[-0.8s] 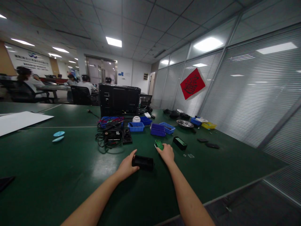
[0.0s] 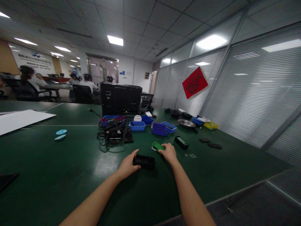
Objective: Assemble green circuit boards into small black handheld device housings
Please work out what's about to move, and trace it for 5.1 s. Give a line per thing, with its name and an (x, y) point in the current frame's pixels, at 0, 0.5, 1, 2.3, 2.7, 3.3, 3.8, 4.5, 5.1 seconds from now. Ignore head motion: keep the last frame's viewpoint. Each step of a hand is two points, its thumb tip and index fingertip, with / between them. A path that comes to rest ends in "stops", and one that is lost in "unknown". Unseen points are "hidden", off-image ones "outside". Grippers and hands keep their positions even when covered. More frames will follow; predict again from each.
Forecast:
black device housing: (144, 162) (144, 161) (144, 161) (159, 147) (155, 147) (154, 146) (150, 146) (148, 151) (137, 152)
green circuit board with display: (158, 147) (146, 148) (145, 154) (160, 145) (156, 145) (152, 148) hidden hidden hidden
left hand: (139, 167)/(139, 150) (139, 166)/(138, 148) (139, 166)/(137, 148) (137, 161)/(135, 149) (136, 162)/(136, 149) (137, 162)/(137, 152) (137, 162)/(138, 152) (137, 161)/(137, 151) (139, 157)/(132, 144)
right hand: (160, 150)/(161, 146) (152, 152)/(149, 145) (150, 159)/(147, 152) (160, 146)/(164, 146) (156, 151)/(160, 145) (156, 151)/(158, 143) (154, 153)/(153, 144) (155, 147)/(154, 144) (147, 148)/(144, 149)

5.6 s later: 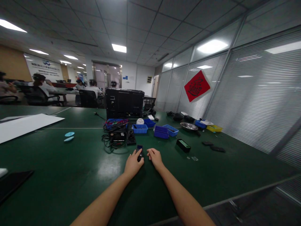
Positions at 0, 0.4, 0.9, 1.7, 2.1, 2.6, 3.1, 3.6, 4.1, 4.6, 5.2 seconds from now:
black device housing: (140, 153) (132, 155) (104, 156) (89, 153) (82, 153) (82, 153) (82, 153) (84, 154) (90, 154) (73, 154) (92, 156)
left hand: (142, 158)/(141, 149) (132, 162)/(133, 152) (104, 161)/(103, 153) (91, 154)/(83, 149) (86, 154)/(76, 149) (87, 155)/(76, 149) (86, 154)/(74, 149) (82, 153)/(80, 152) (91, 157)/(84, 147) (78, 156)/(64, 150) (94, 158)/(88, 153)
right hand: (149, 149)/(147, 151) (154, 148)/(152, 148) (154, 148)/(152, 149) (154, 148)/(151, 148) (155, 149)/(153, 147) (156, 151)/(153, 148) (155, 152)/(151, 150) stops

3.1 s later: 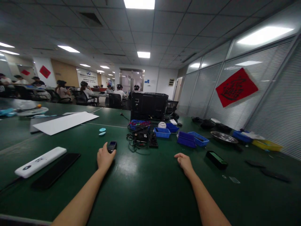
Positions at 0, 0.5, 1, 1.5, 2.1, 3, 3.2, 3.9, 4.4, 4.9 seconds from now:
black device housing: (112, 148) (113, 149) (118, 150) (105, 147) (119, 152) (142, 158) (151, 159) (174, 156) (185, 153) (165, 157)
left hand: (115, 149)/(106, 143) (112, 148)/(110, 147) (119, 153)/(113, 143) (109, 149)/(100, 143) (121, 154)/(116, 149) (142, 161)/(140, 152) (152, 160)/(149, 151) (160, 163)/(162, 158) (155, 159)/(156, 153) (156, 160)/(157, 154)
right hand: (179, 160)/(175, 157) (179, 160)/(174, 157) (179, 160)/(174, 157) (179, 160)/(174, 157) (179, 160)/(174, 157) (177, 160)/(172, 158) (176, 160)/(171, 158) (174, 159)/(179, 154) (185, 154)/(190, 152) (165, 161)/(168, 151)

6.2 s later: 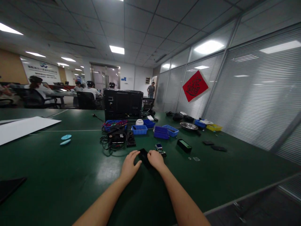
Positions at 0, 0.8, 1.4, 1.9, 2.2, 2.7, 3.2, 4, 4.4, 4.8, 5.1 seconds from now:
black device housing: (145, 158) (143, 160) (141, 160) (143, 161) (145, 162) (144, 161) (145, 161) (144, 157) (143, 158) (142, 157) (140, 153)
green circuit board with display: (160, 150) (157, 149) (154, 150) (157, 148) (147, 148) (144, 155) (144, 157) (144, 153) (143, 152) (142, 152) (140, 152)
left hand: (139, 162)/(140, 153) (143, 168)/(145, 161) (142, 165)/(141, 156) (139, 164)/(135, 149) (139, 165)/(138, 156) (140, 165)/(137, 156) (140, 165)/(137, 156) (137, 162)/(139, 154) (139, 165)/(141, 155) (140, 167)/(140, 155) (138, 166)/(141, 158)
right hand: (148, 154)/(148, 157) (159, 149)/(158, 148) (157, 149)/(156, 149) (158, 152)/(159, 147) (151, 151)/(149, 144) (148, 159)/(144, 151) (148, 160)/(145, 151) (147, 150)/(150, 156) (144, 155)/(146, 154) (144, 156)/(144, 150) (143, 157)/(141, 148)

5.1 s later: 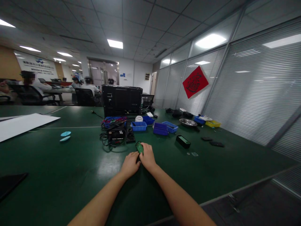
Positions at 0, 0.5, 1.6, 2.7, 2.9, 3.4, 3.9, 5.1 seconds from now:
black device housing: (140, 149) (139, 150) (131, 151) (117, 159) (100, 159) (77, 154) (76, 154) (99, 156)
left hand: (138, 161)/(140, 154) (135, 154)/(136, 148) (134, 157)/(132, 146) (115, 167)/(118, 154) (100, 166)/(99, 154) (81, 159)/(68, 150) (82, 154)/(65, 151) (100, 160)/(95, 152)
right hand: (142, 153)/(140, 144) (140, 156)/(142, 148) (144, 151)/(141, 151) (148, 150)/(145, 150) stops

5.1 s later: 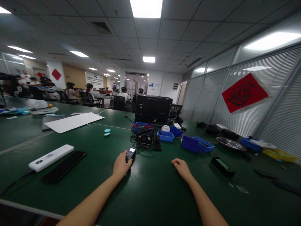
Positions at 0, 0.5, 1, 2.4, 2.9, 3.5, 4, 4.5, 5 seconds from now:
black device housing: (130, 155) (147, 160) (162, 162) (179, 158) (179, 159) (192, 152) (164, 164) stops
left hand: (131, 159)/(127, 151) (149, 166)/(144, 155) (166, 169)/(159, 157) (161, 170)/(164, 168) (161, 171)/(164, 169) (161, 171)/(164, 169) (161, 167)/(158, 155) (159, 168)/(161, 160) (159, 169)/(162, 164)
right hand: (174, 163)/(172, 163) (173, 163)/(171, 163) (173, 163)/(170, 164) (178, 162)/(185, 156) (178, 162)/(184, 158) (197, 152)/(189, 152) (171, 162)/(167, 166) (166, 161)/(168, 157) (179, 163)/(183, 157)

